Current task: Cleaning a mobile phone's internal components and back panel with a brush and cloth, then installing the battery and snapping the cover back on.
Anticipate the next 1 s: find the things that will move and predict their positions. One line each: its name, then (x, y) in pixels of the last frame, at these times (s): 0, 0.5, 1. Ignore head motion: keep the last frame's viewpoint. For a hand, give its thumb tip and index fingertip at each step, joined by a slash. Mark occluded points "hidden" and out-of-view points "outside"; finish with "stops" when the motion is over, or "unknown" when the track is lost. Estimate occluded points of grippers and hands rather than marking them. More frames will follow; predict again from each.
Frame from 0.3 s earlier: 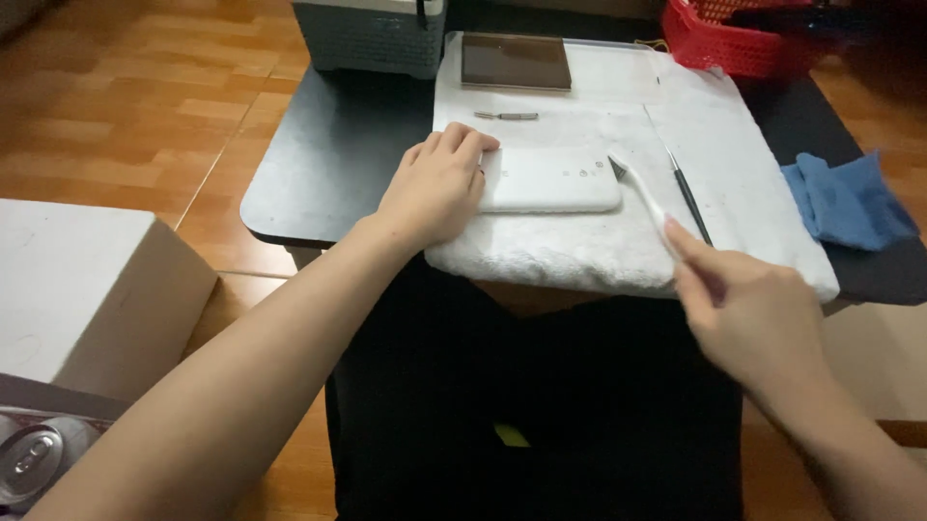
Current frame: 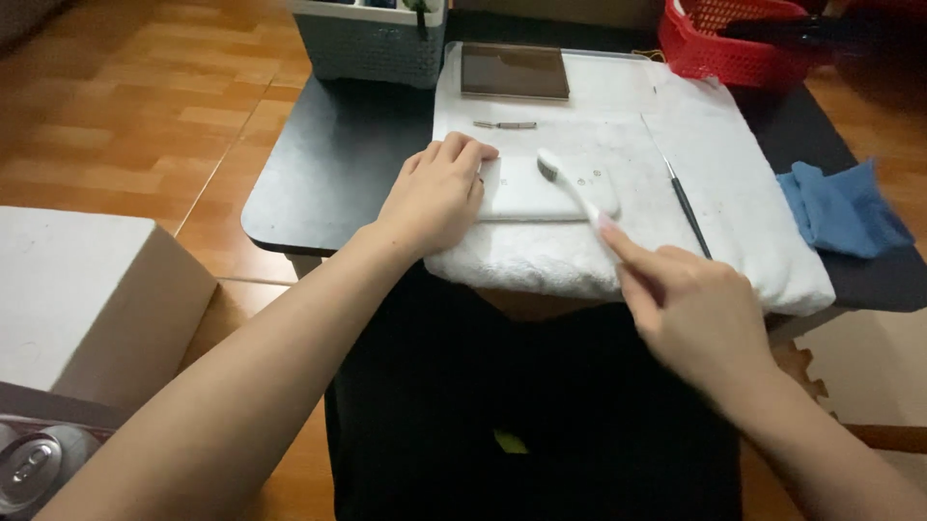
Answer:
white toothbrush: (588, 207) (598, 216) (604, 248)
right hand: (622, 280)/(600, 223) (638, 300)/(617, 243) (651, 337)/(628, 273)

